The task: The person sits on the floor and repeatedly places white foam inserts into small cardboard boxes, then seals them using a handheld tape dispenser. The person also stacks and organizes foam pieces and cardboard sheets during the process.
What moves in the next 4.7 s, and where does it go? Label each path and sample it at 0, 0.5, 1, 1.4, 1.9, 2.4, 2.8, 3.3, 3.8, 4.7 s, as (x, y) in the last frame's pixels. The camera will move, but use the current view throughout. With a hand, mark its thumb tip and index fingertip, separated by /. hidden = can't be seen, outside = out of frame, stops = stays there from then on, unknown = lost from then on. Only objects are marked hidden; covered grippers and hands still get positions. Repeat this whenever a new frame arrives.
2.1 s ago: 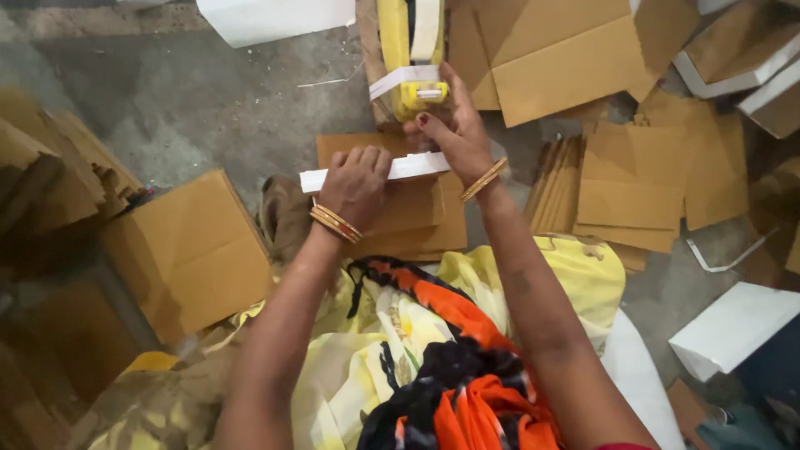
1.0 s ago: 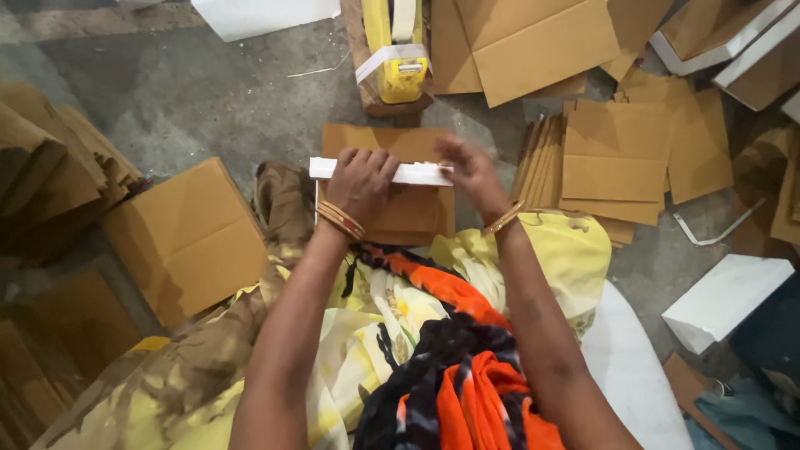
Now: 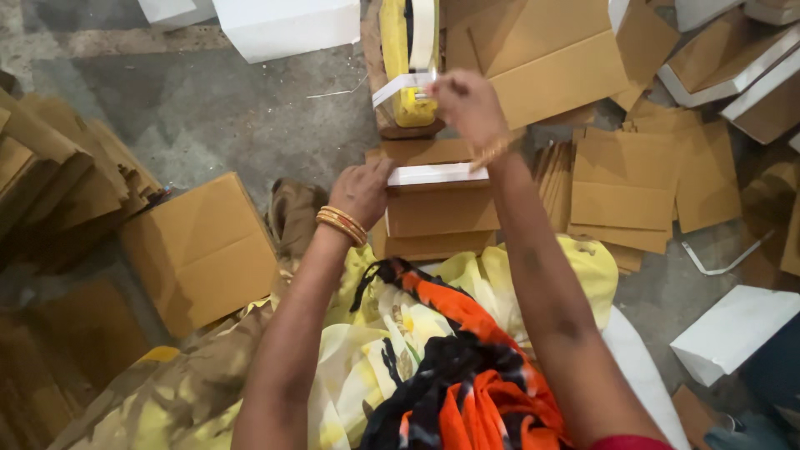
cardboard-lined foam corner piece: (440, 194) (455, 179) (463, 182) (462, 183) (459, 214) (461, 210) (462, 213) (460, 214) (452, 174) (392, 175)
left hand: (381, 179)/(393, 164) (401, 179)/(406, 152) (418, 181)/(406, 157) (414, 190)/(403, 152) (412, 219)/(413, 194) (407, 219)/(398, 196) (401, 216)/(397, 190) (431, 221)/(409, 163) (431, 199)/(385, 146) (402, 161)/(417, 136)
right hand: (434, 92)/(433, 95) (420, 192)/(416, 186) (435, 194)/(440, 189) (426, 124)/(441, 74) (421, 176)/(417, 146) (424, 192)/(421, 173) (442, 171)/(448, 146) (465, 219)/(451, 191) (480, 191)/(500, 167) (459, 215)/(470, 175)

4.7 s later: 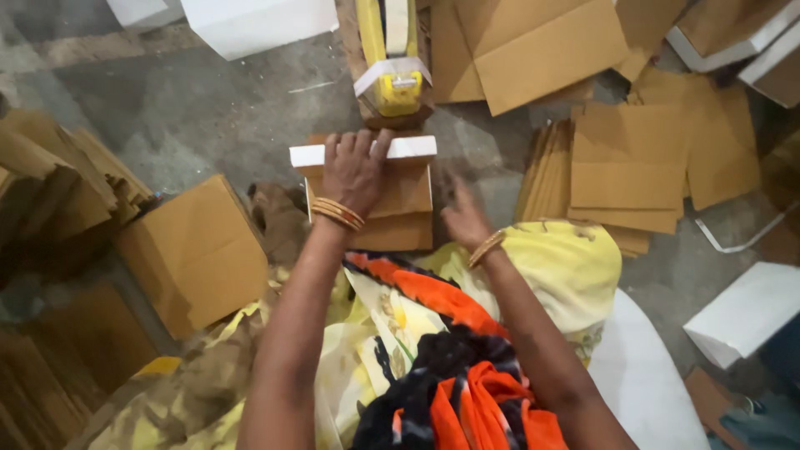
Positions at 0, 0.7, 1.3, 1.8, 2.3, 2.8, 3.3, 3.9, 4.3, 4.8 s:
cardboard-lined foam corner piece: (365, 172) (364, 172) (365, 173) (365, 174) (380, 195) (380, 197) (410, 182) (424, 173) (447, 159) (452, 161)
left hand: (374, 157)/(386, 130) (373, 156)/(376, 130) (371, 159)/(376, 130) (375, 157)/(379, 131) (394, 187)/(400, 163) (394, 187)/(399, 165) (348, 171)/(358, 147) (366, 162)/(376, 142) (392, 158)/(396, 127) (398, 164)/(393, 135)
right hand: (444, 206)/(451, 163) (415, 171)/(412, 167) (424, 169)/(442, 135) (402, 112)/(417, 60) (428, 161)/(429, 115) (445, 133)/(445, 117) (465, 179)/(453, 147) (411, 132)/(408, 129) (408, 173)/(405, 169) (420, 178)/(425, 167)

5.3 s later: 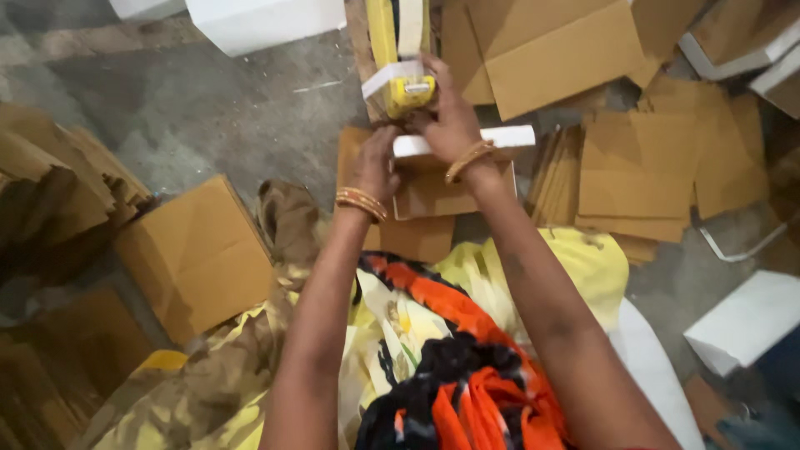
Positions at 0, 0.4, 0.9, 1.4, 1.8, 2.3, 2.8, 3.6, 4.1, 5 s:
cardboard-lined foam corner piece: (459, 165) (457, 202) (456, 201) (459, 201) (455, 198) (385, 157) hidden hidden hidden hidden
left hand: (396, 165)/(398, 126) (401, 199)/(391, 180) (402, 205)/(393, 180) (423, 208)/(403, 159) (428, 206)/(403, 153) (385, 212)/(377, 181) (363, 195)/(341, 166) (390, 196)/(365, 135) (381, 181)/(353, 125) outside
right hand: (409, 114)/(420, 51) (416, 161)/(416, 122) (419, 168)/(424, 138) (441, 198)/(447, 170) (439, 208)/(447, 172) (379, 136)/(368, 119) outside (542, 152)/(592, 121) (558, 164)/(582, 130) outside

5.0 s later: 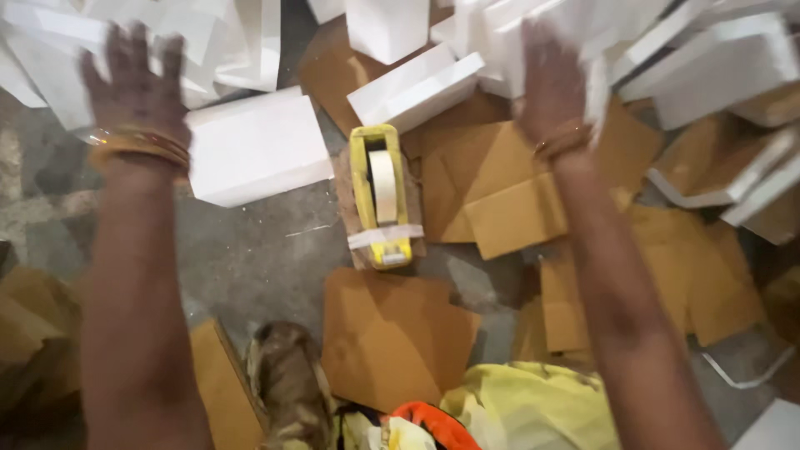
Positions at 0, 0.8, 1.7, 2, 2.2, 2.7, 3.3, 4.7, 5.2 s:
white foam corner piece: (112, 63) (130, 118) (256, 306) (256, 306) (256, 306) (256, 306) (256, 306) hidden hidden
white foam corner piece: (256, 148) (256, 148) (268, 177) (151, 247) (127, 258) stops
white foam corner piece: (550, 50) (527, 46) (613, 45) (344, 136) (235, 295) stops
white foam corner piece: (412, 87) (412, 87) (412, 87) (412, 87) (412, 87) (448, 61) (221, 141) (134, 302) (134, 302)
white foam corner piece: hidden hidden hidden (578, 61) (578, 61) (567, 46) (440, 135) (284, 372) (284, 372)
white foam corner piece: hidden hidden hidden (629, 120) (629, 120) (629, 120) (629, 120) (599, 142) (633, 105)
left hand: (170, 109)/(178, 28) (187, 180)/(169, 130) (279, 198)/(238, 148) (163, 226)/(136, 184) (135, 188)/(101, 152) (459, 117)/(462, 88) (209, 123)/(212, 100) unknown
right hand: (514, 99)/(528, 26) (525, 76)/(507, 9) (555, 72)/(542, 39) (404, 266)/(391, 193) (387, 263)/(366, 228) (618, 61)/(606, 26) (466, 266)/(507, 154) (586, 131)/(614, 114) (604, 125)/(630, 111)

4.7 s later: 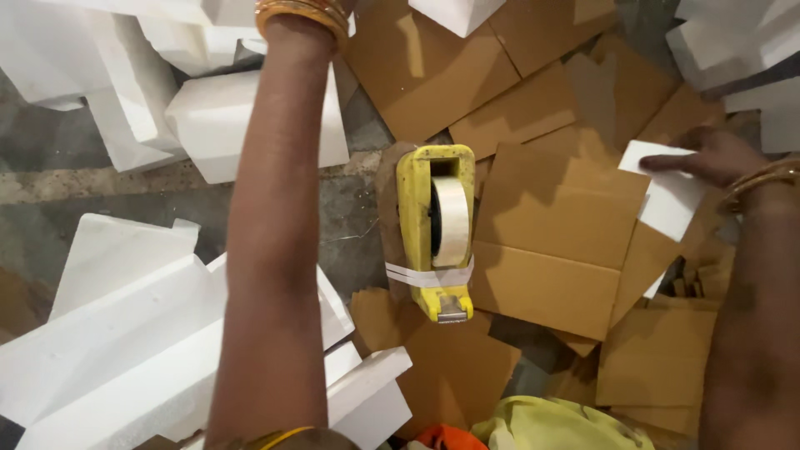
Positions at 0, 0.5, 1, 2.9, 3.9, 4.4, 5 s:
white foam corner piece: (669, 188) (729, 161) (691, 448) hidden hidden hidden hidden
white foam corner piece: hidden hidden hidden (262, 301) (298, 263) (264, 227) (308, 246)
right hand: (649, 167)/(683, 148) (678, 169)/(710, 153) outside/(463, 373) (275, 272)/(304, 197) (351, 340)/(380, 280) (326, 238)/(352, 180) (334, 314)/(360, 262)

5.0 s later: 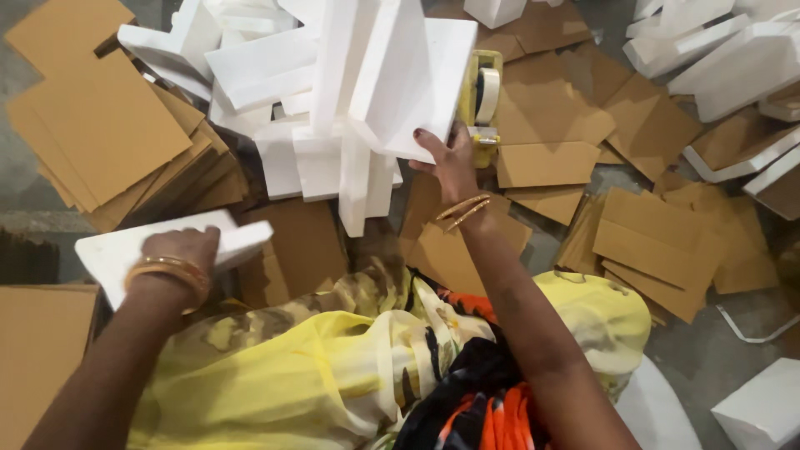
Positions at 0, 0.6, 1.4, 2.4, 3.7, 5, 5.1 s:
white foam corner piece: (412, 81) (497, 222) (475, 287) (473, 288) (472, 263) (481, 244) (472, 237)
creased brown cardboard sheet: (462, 250) (462, 250) (487, 241) (497, 210) (485, 219) (473, 191) (473, 191)
left hand: (206, 256)/(210, 236) (351, 176)/(359, 132) (451, 243)/(472, 213) (464, 237)/(485, 226) (450, 221)/(452, 194) (459, 235)/(451, 204) (458, 228)/(445, 199)
right hand: (422, 129)/(437, 113) (550, 258)/(559, 233) (524, 303)/(513, 271) (518, 306)/(506, 278) (520, 284)/(506, 254) (501, 238)/(512, 216) (502, 236)/(512, 213)

